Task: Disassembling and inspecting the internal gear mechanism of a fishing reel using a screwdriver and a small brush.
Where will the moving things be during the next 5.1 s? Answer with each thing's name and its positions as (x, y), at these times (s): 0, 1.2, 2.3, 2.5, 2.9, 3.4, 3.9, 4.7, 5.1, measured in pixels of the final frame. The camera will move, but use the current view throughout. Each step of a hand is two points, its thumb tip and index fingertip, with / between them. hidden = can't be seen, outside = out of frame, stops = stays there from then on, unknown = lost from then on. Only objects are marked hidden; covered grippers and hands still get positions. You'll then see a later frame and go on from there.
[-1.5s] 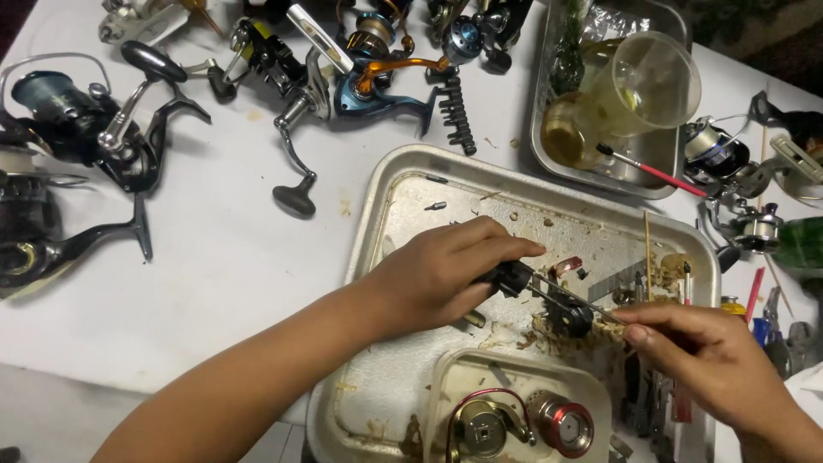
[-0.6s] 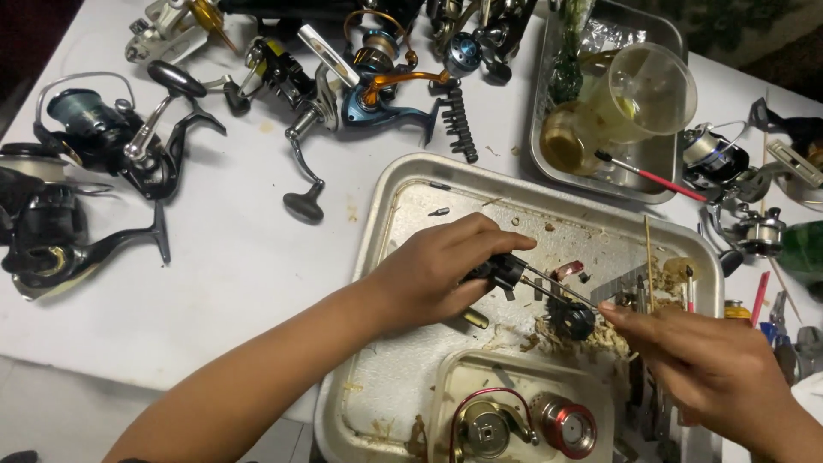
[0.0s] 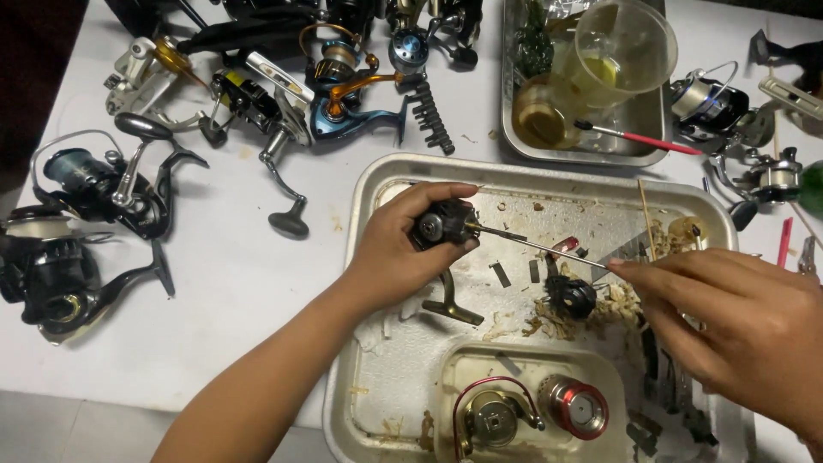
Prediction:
long screwdriver with dark handle: (602, 266) (589, 274) (592, 278) (587, 276) (610, 267) (614, 278) (620, 278) (618, 273) (621, 286)
right hand: (640, 292)/(613, 266) (628, 303)/(599, 274) (632, 307)/(602, 279) (636, 305)/(599, 275) (641, 302)/(636, 263) (647, 296)/(640, 280) (650, 295)/(644, 282) (638, 301)/(639, 265) (649, 315)/(648, 290)

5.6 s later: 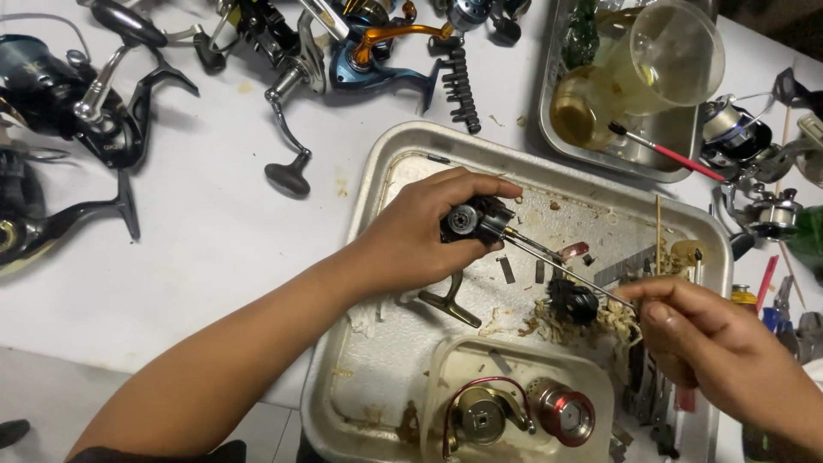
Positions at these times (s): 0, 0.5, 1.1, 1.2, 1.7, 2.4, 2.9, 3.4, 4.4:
long screwdriver with dark handle: (622, 301) (616, 306) (612, 301) (612, 298) (599, 292) (610, 274) (609, 279) (601, 286) (615, 276)
right hand: (656, 310)/(616, 294) (648, 311)/(611, 309) (631, 310)/(613, 298) (621, 317)/(628, 300) (610, 316)/(605, 294) (646, 280)/(612, 270) (639, 307)/(621, 279) (630, 320)/(613, 286) (652, 312)/(626, 269)

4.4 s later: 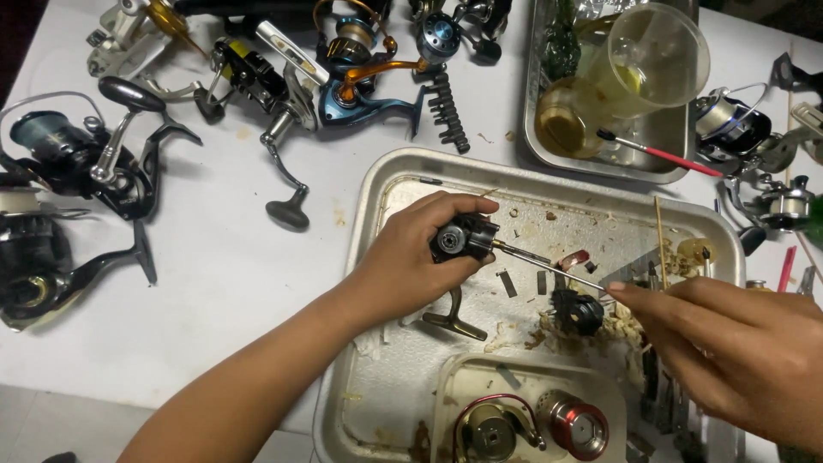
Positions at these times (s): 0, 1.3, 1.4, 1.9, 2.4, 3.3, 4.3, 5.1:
black fishing reel body with gold foot: (460, 239) (469, 256) (469, 257) (466, 250) (467, 257) (470, 260) (398, 173) (472, 169)
long screwdriver with dark handle: (604, 288) (588, 308) (588, 309) (594, 306) (614, 294) (602, 298) (801, 288) (734, 396)
left hand: (487, 262)/(493, 210) (474, 275)/(500, 227) (475, 275)/(501, 227) (472, 271)/(498, 225) (475, 279)/(499, 235) (476, 285)/(505, 243) (432, 183)/(415, 136) (484, 172)/(476, 128)
right hand: (645, 322)/(614, 281) (625, 339)/(595, 304) (625, 337)/(594, 305) (628, 335)/(598, 303) (643, 325)/(616, 293) (650, 331)/(613, 301) (821, 352)/(808, 288) (734, 420)/(750, 391)

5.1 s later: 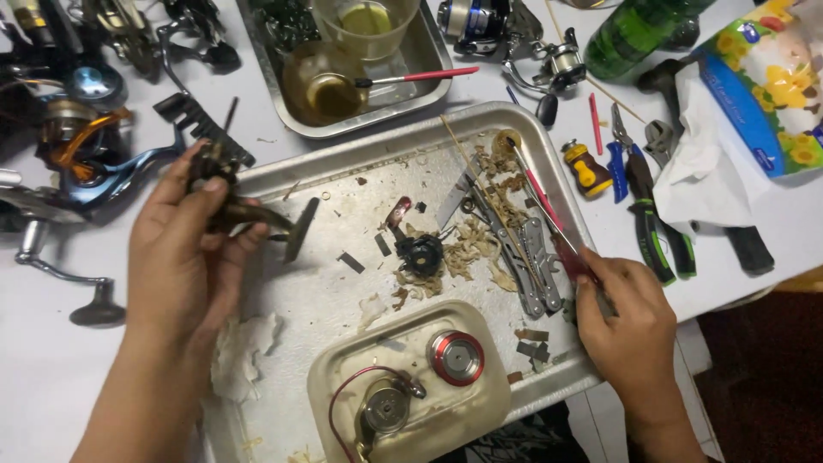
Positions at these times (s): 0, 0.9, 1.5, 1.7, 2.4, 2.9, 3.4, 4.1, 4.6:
black fishing reel body with gold foot: (219, 186) (261, 189) (303, 211) (306, 213) (307, 213) (295, 206) (303, 211) (314, 218) (314, 219)
left hand: (221, 186)/(207, 145) (244, 214)/(224, 137) (301, 242)/(294, 180) (303, 243)/(292, 182) (306, 237)/(305, 195) (275, 212)/(284, 179) (279, 222)/(291, 186) (280, 233)/(288, 197) (281, 234)/(291, 198)
right hand: (588, 277)/(586, 246) (371, 205)/(363, 198) (414, 195)/(407, 190) (415, 196)/(408, 190) (416, 217)/(408, 151) (410, 217)/(398, 147) (356, 255)/(350, 214) (367, 241)/(361, 222) (364, 245)/(360, 223)

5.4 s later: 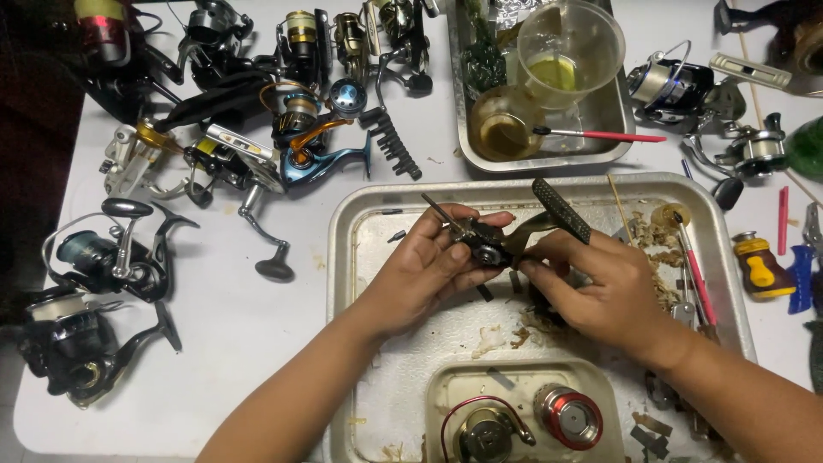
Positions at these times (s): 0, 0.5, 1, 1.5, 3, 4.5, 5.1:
black fishing reel body with gold foot: (486, 244) (486, 245) (488, 244) (479, 237) (434, 201) (429, 203) (411, 283)
left hand: (464, 250)/(474, 223) (464, 247)/(473, 221) (466, 243)/(471, 214) (457, 240)/(452, 215) (425, 209)/(418, 162) (415, 206)/(413, 159) (398, 280)/(400, 230)
right hand: (529, 265)/(532, 252) (536, 256)/(529, 243) (528, 264)/(522, 246) (534, 247)/(531, 232) (538, 271)/(542, 240) (618, 209)/(619, 196) (406, 205)/(401, 176)

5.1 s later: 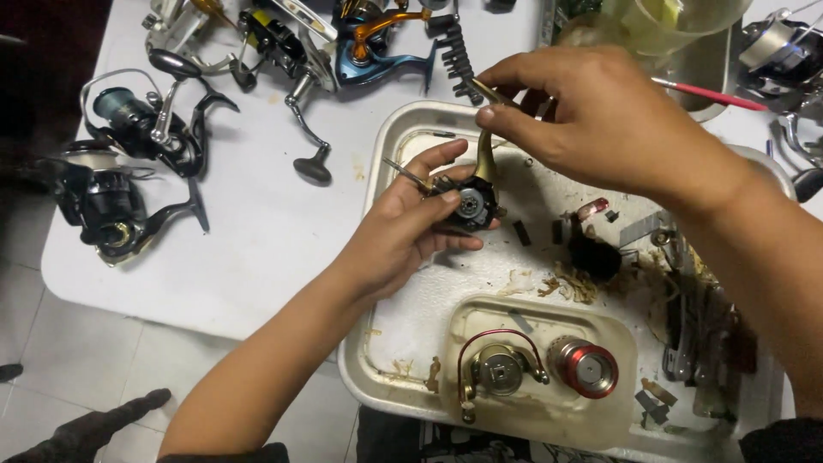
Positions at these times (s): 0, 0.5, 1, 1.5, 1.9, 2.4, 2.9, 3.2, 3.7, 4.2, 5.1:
black fishing reel body with gold foot: (469, 203) (471, 221) (465, 241) (463, 239) (495, 230) (579, 222) (550, 177) (545, 172) stops
small brush with pink-red handle: (760, 230) (760, 230) (760, 230) (760, 230) (760, 230) (760, 230) (760, 230) (764, 242) (815, 235) outside outside
left hand: (460, 196)/(466, 147) (337, 206)/(317, 141) (318, 189)/(305, 127) (340, 183)/(331, 137) (389, 143)/(376, 79) (580, 225)/(573, 213) (541, 185)/(552, 151) (528, 192)/(545, 143) (527, 183)/(541, 132) (530, 176)/(539, 128) (525, 181)/(544, 130)
right hand: (487, 114)/(485, 83) (479, 118)/(480, 112) (463, 163)/(478, 171) (447, 160)/(465, 166) (478, 143)/(470, 136) (554, 113)/(587, 129) outside (768, 247)/(784, 258) (821, 256)/(805, 242) outside (822, 191)/(813, 194)

